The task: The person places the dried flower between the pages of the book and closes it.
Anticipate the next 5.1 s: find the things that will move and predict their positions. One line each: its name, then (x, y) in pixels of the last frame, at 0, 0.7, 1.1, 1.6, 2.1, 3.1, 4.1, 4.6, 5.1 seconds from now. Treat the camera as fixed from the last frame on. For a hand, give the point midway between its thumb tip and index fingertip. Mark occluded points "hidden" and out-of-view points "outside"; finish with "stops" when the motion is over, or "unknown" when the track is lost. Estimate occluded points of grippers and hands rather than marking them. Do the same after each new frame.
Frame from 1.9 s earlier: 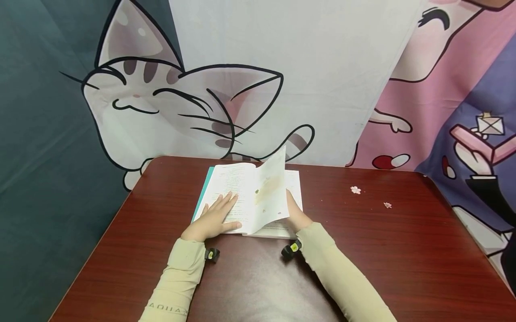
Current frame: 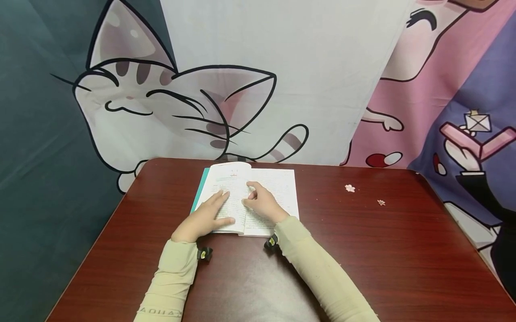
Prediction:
pale pink dried flower: (350, 188) (350, 188) (350, 188) (350, 188) (350, 188) (348, 188) (344, 187) (326, 188) (304, 188)
right hand: (243, 192) (246, 196) (270, 196) (314, 179) (350, 180) (350, 192) (345, 189) (330, 189) (307, 190)

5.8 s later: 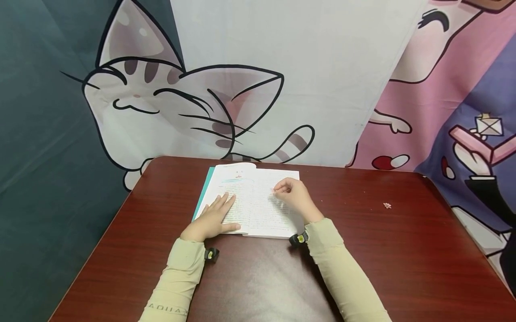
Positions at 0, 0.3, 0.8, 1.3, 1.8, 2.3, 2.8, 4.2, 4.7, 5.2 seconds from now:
pale pink dried flower: (273, 192) (260, 195) (258, 196) (259, 197) (259, 197) (259, 197) (259, 197) (259, 197) (259, 197) hidden
right hand: (274, 193) (263, 195) (260, 197) (268, 193) (279, 207) (287, 230) (293, 237) (294, 199) (271, 188) (252, 190)

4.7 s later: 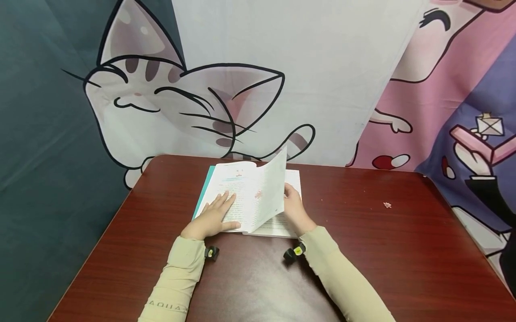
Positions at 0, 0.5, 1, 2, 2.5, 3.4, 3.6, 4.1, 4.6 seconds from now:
right hand: (271, 187) (252, 189) (249, 190) (248, 190) (251, 191) (319, 179) (338, 176) (372, 181) (395, 189)

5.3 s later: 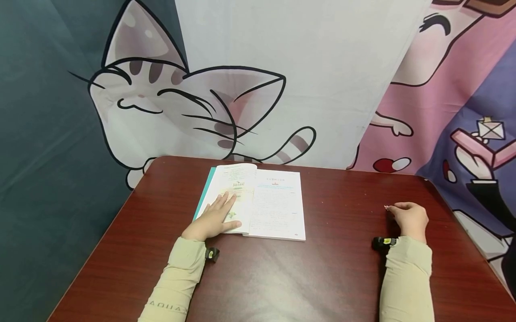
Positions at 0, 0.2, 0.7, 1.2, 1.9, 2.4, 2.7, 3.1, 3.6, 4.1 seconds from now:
smaller pink dried flower: (387, 207) (387, 207) (385, 206) (371, 197) (340, 187) (322, 186) (302, 193) (277, 198) (261, 198) (259, 199)
right hand: (394, 209) (392, 210) (389, 208) (374, 199) (343, 187) (325, 186) (303, 192) (279, 198) (262, 198) (261, 199)

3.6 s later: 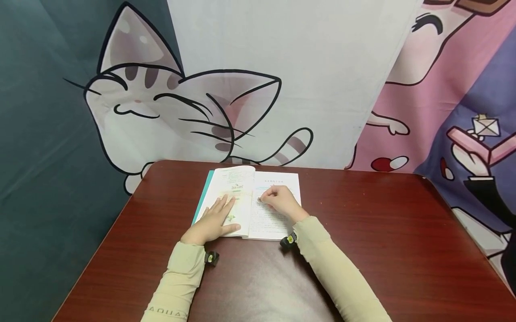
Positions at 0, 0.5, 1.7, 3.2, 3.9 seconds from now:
storybook with teal cover: (249, 204) (249, 204) (249, 204) (258, 199) (276, 200)
right hand: (261, 200) (259, 201) (241, 224) (251, 194) (291, 186)

